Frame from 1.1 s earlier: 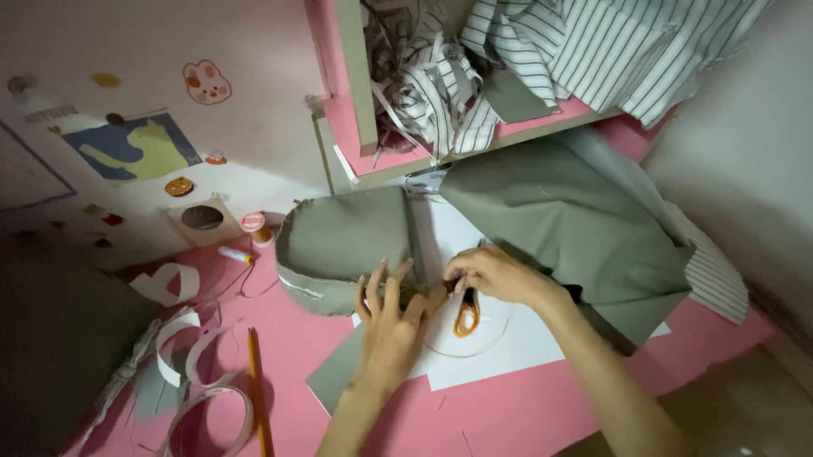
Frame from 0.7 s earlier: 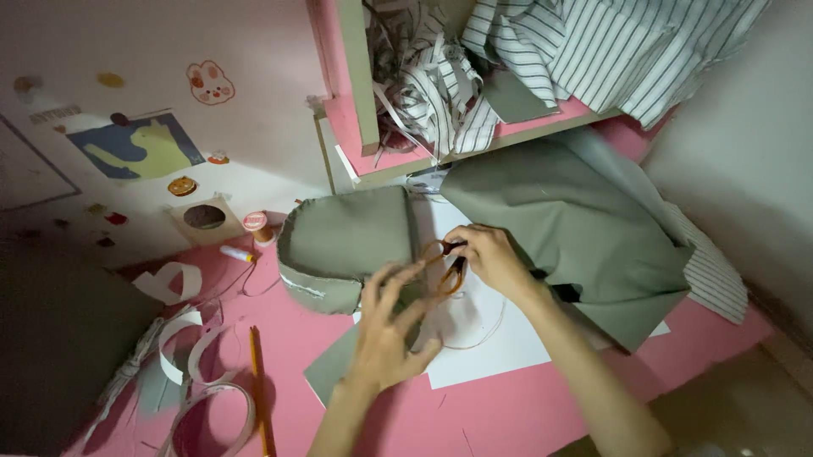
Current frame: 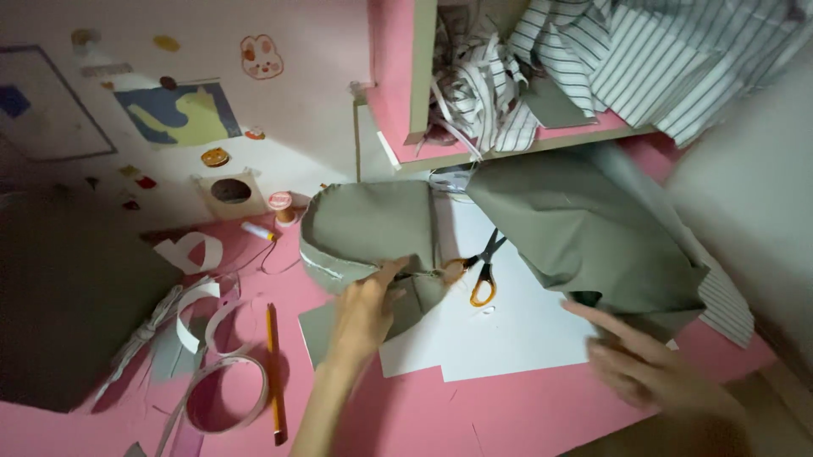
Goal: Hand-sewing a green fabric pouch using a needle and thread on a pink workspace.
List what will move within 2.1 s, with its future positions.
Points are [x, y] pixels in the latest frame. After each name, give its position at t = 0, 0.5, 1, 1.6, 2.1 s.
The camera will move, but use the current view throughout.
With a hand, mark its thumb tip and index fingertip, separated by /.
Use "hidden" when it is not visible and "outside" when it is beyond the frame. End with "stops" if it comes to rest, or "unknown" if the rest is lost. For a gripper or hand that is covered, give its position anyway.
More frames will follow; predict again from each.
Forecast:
green fabric pouch: [372, 237] [371, 241] [373, 240] [392, 242] [388, 246]
needle with brown thread: hidden hidden [481, 355] [493, 348] [480, 384]
left hand: [394, 295]/[407, 257] [411, 282]/[414, 273] [407, 280]/[418, 276] [424, 286]/[420, 275] [401, 297]/[402, 279]
right hand: [596, 349]/[568, 310] [686, 390]/[695, 406] [748, 331]/[748, 334] [672, 326]/[673, 329] [514, 336]/[499, 316]

